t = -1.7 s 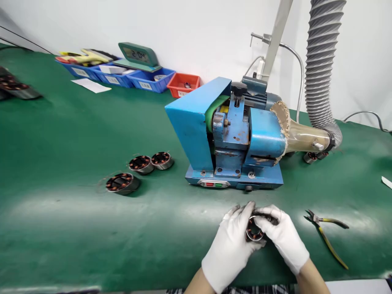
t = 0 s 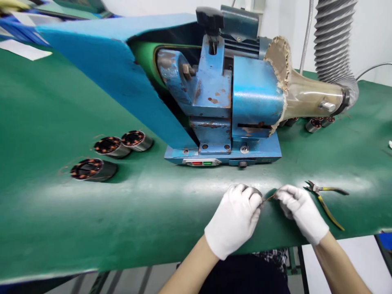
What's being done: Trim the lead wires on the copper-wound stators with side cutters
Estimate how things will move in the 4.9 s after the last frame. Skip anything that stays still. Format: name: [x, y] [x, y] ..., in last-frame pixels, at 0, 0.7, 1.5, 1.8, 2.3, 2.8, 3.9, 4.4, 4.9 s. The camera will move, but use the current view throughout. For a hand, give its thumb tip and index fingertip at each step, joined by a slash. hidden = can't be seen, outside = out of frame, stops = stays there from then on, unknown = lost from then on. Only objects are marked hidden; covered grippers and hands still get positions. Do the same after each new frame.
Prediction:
copper-wound stator: [252, 201] [247, 206] [255, 223] [250, 231] [245, 215] [239, 216] [241, 216] [242, 216] [244, 213]
yellow-handled side cutters: [323, 198] [323, 198] [323, 198] [323, 198] [323, 198] [324, 197] [276, 231] [301, 209] [298, 196]
left hand: [255, 207]/[258, 208] [251, 219]/[250, 195] [250, 230]/[261, 202] [252, 232]/[262, 217] [241, 215]/[252, 202] [248, 229]/[248, 204] [252, 212]/[256, 213] [246, 225]/[252, 198] [247, 240]/[240, 189]
right hand: [280, 191]/[279, 201] [272, 206]/[257, 199] [277, 216]/[269, 219] [272, 216]/[269, 231] [255, 204]/[253, 218] [318, 193]/[316, 188] [267, 236]/[272, 247] [290, 213]/[286, 207] [293, 199]/[295, 183]

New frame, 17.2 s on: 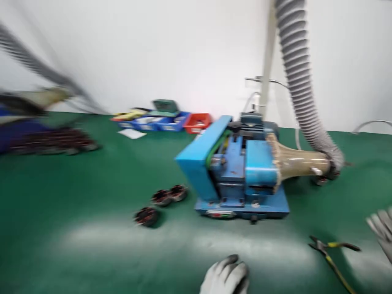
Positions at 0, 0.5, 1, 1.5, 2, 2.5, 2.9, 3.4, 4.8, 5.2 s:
copper-wound stator: [147, 216] [132, 230] [235, 277] [245, 274] [249, 271] [246, 273] [255, 275] [254, 264] [249, 289] [247, 282]

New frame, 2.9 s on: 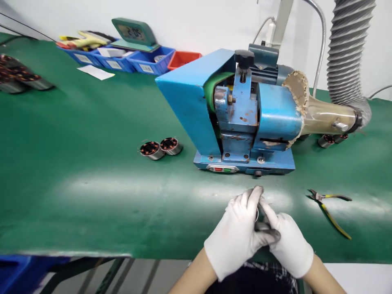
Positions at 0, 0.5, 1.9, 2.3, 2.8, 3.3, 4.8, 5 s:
copper-wound stator: [257, 217] [257, 210] [258, 230] [257, 225] [257, 227] [245, 222] hidden hidden
yellow-handled side cutters: [326, 206] [326, 206] [326, 206] [326, 206] [326, 206] [326, 206] [287, 235] [286, 232]
left hand: [273, 232]/[264, 190] [257, 217]/[262, 220] [259, 252]/[276, 249] [262, 246]/[268, 235] [253, 235]/[266, 231] [247, 234]/[251, 209] [262, 215]/[267, 216] [262, 215]/[266, 217]
right hand: [269, 228]/[255, 203] [286, 199]/[284, 209] [281, 225]/[275, 236] [279, 229]/[274, 235] [271, 218]/[267, 229] [295, 217]/[279, 220] [290, 251]/[287, 263] [285, 248]/[288, 263]

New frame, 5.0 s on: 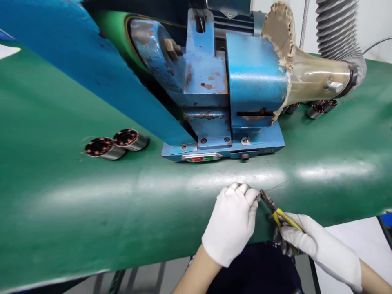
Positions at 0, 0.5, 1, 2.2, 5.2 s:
copper-wound stator: hidden [239, 194] [253, 213] [259, 239] [275, 232]
yellow-handled side cutters: [279, 214] [306, 205] [313, 186] [357, 199] [304, 190]
left hand: [252, 200]/[258, 201] [246, 192]/[245, 177] [244, 228]/[239, 187] [243, 250]/[264, 207] [298, 254]/[276, 203]
right hand: [279, 229]/[283, 242] [302, 211]/[292, 209] [314, 192]/[317, 174] [289, 214]/[282, 191] [306, 191]/[300, 183]

